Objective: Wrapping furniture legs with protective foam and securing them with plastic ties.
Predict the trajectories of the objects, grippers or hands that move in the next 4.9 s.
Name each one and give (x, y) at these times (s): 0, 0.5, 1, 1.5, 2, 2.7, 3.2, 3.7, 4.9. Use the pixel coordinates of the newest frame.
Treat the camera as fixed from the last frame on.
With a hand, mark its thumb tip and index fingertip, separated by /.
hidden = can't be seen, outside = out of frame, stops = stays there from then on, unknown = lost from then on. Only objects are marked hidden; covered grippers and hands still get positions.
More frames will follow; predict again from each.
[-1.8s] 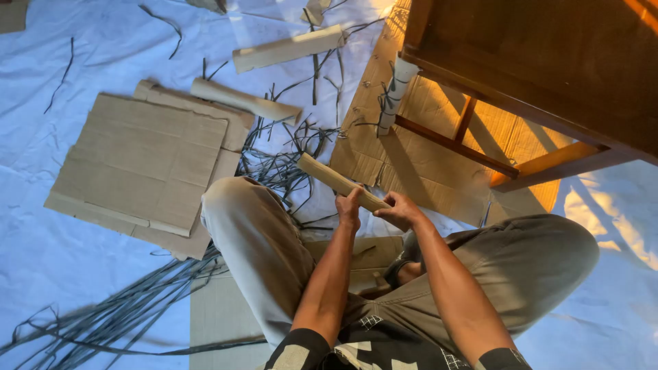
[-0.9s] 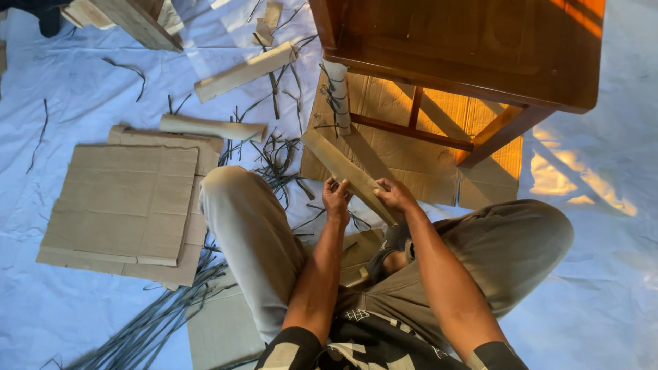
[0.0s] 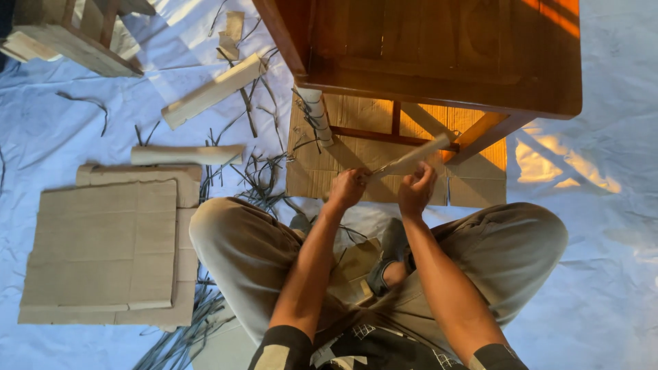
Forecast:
folded cardboard strip: (406, 161) (387, 155) (398, 138) (399, 139) (396, 141) (396, 132) stops
dark plastic tie: hidden (347, 229) (347, 229) (347, 229) (347, 229) (340, 221) (359, 196) (376, 190) (402, 188)
left hand: (365, 183)/(369, 175) (361, 153)/(364, 149) (363, 132)/(367, 128) (372, 137)/(377, 130) (346, 165)/(350, 157) (324, 199)/(325, 195) (351, 197)/(350, 196) (381, 179)/(378, 180) (406, 178)/(403, 178)
right hand: (409, 179)/(418, 163) (414, 165)/(410, 157) (425, 146)/(427, 135) (421, 149)/(417, 139) (413, 161)/(418, 136) (365, 233)/(367, 229) (372, 184)/(373, 189) (378, 187)/(377, 186) (403, 185)/(402, 185)

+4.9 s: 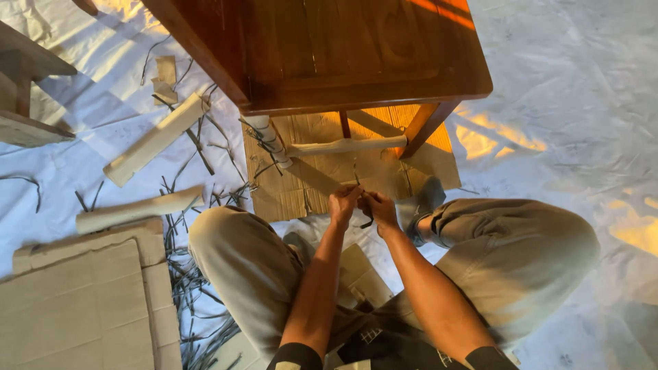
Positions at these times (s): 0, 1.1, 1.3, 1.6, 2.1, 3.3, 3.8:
dark plastic tie: (362, 199) (389, 157) (389, 156) (393, 155) (394, 157) hidden hidden
left hand: (363, 188)/(362, 188) (383, 145)/(381, 141) (388, 144)/(377, 152) (391, 144)/(386, 147) (379, 153)/(382, 151) (386, 155)/(381, 156) (376, 157)/(374, 159)
right hand: (363, 194)/(363, 194) (388, 160)/(386, 158) (391, 155)/(389, 151) (393, 154)/(395, 153) (394, 163)/(390, 165) (397, 134)/(399, 137) (390, 145)/(391, 148)

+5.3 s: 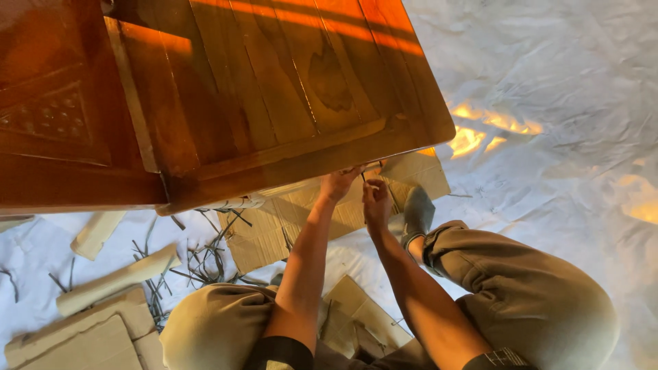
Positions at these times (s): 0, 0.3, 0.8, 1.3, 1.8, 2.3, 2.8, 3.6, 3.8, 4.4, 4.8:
left hand: (365, 167)/(364, 167) (370, 171)/(363, 169) (372, 173)/(360, 173) (370, 173)/(363, 172) (363, 170)/(355, 160) (356, 170)/(353, 163) (343, 160)/(345, 155) (360, 169)/(357, 160) (364, 166)/(363, 161) (360, 173)/(353, 172) (358, 173)/(352, 172)
right hand: (368, 184)/(368, 182) (366, 193)/(365, 182) (366, 179)/(362, 172) (368, 174)/(368, 176) (366, 172)/(362, 176) (367, 168)/(367, 177) (368, 175)/(368, 178) (358, 175)/(357, 167) (358, 171)/(358, 170) (364, 169)/(368, 172) (359, 174)/(362, 169)

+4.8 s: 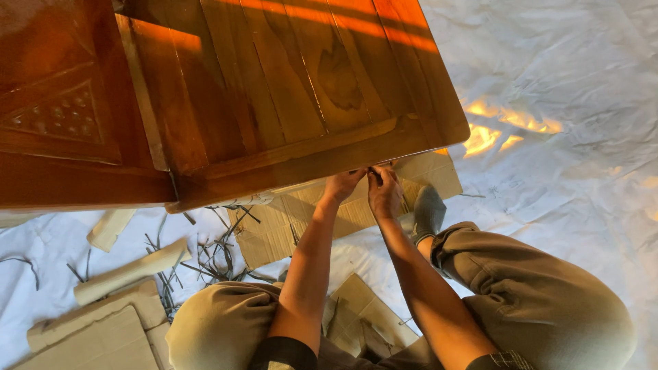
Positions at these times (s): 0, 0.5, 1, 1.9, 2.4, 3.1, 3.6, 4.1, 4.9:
dark plastic tie: hidden hidden hidden hidden hidden hidden (254, 282) (251, 274) (304, 241)
left hand: (367, 172)/(361, 171) (366, 171)/(363, 170) (368, 173)/(360, 170) (363, 164)/(361, 169) (360, 161)/(356, 170) (325, 230)/(323, 213) (288, 261)/(283, 254) (275, 274)/(264, 267) (308, 248)/(311, 244)
right hand: (368, 173)/(371, 169) (366, 176)/(368, 173) (367, 173)/(367, 171) (370, 188)/(370, 193) (369, 197)/(368, 201) (346, 232)/(346, 233) (319, 257)/(318, 256) (320, 260)/(320, 259) (312, 223)/(309, 226)

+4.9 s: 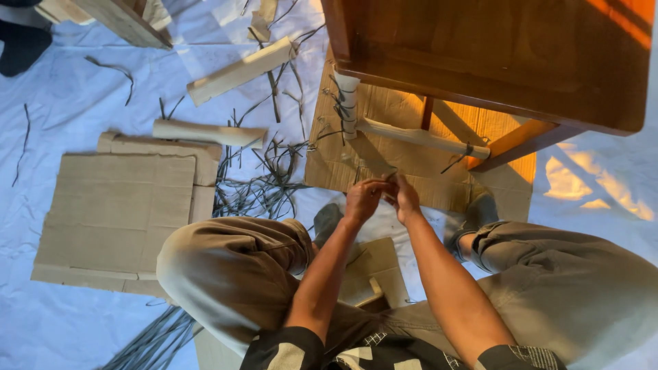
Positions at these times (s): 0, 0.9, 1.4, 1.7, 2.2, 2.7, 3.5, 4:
dark plastic tie: (382, 182) (442, 171) (445, 169) (436, 164) (433, 164) (433, 163) (435, 150) (437, 150)
left hand: (383, 189)/(388, 187) (416, 220)/(420, 217) (432, 144)/(445, 134) (428, 141)/(433, 131) (439, 137)/(433, 138) (438, 133)/(433, 133) (434, 130)/(428, 134) (435, 141)/(432, 138)
right hand: (394, 172)/(386, 175) (441, 170)/(437, 176) (444, 172)/(441, 179) (436, 162)/(435, 158) (437, 154)/(436, 147) (433, 155)/(432, 149) (431, 161)/(429, 156) (440, 154)/(438, 153)

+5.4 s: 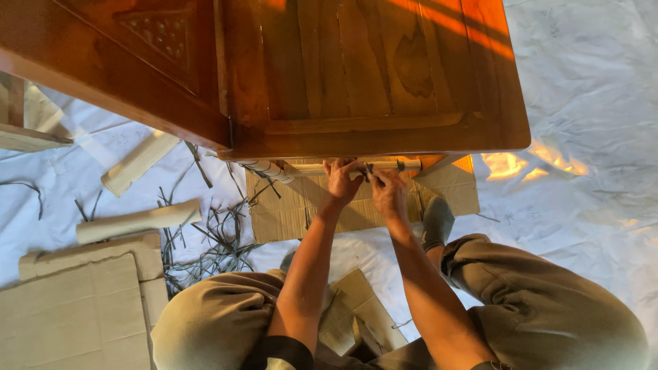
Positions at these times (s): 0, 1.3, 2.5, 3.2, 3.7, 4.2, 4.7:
left hand: (364, 178)/(363, 169) (353, 161)/(348, 161) (365, 169)/(364, 166) (365, 168)/(365, 161) (367, 165)/(362, 170) (364, 165)/(360, 169) (369, 164)/(367, 159)
right hand: (367, 173)/(371, 173) (378, 174)/(374, 179) (373, 151)/(373, 157) (365, 177)/(373, 168) (369, 177)/(370, 177) (364, 183)/(370, 191) (366, 185)/(365, 188)

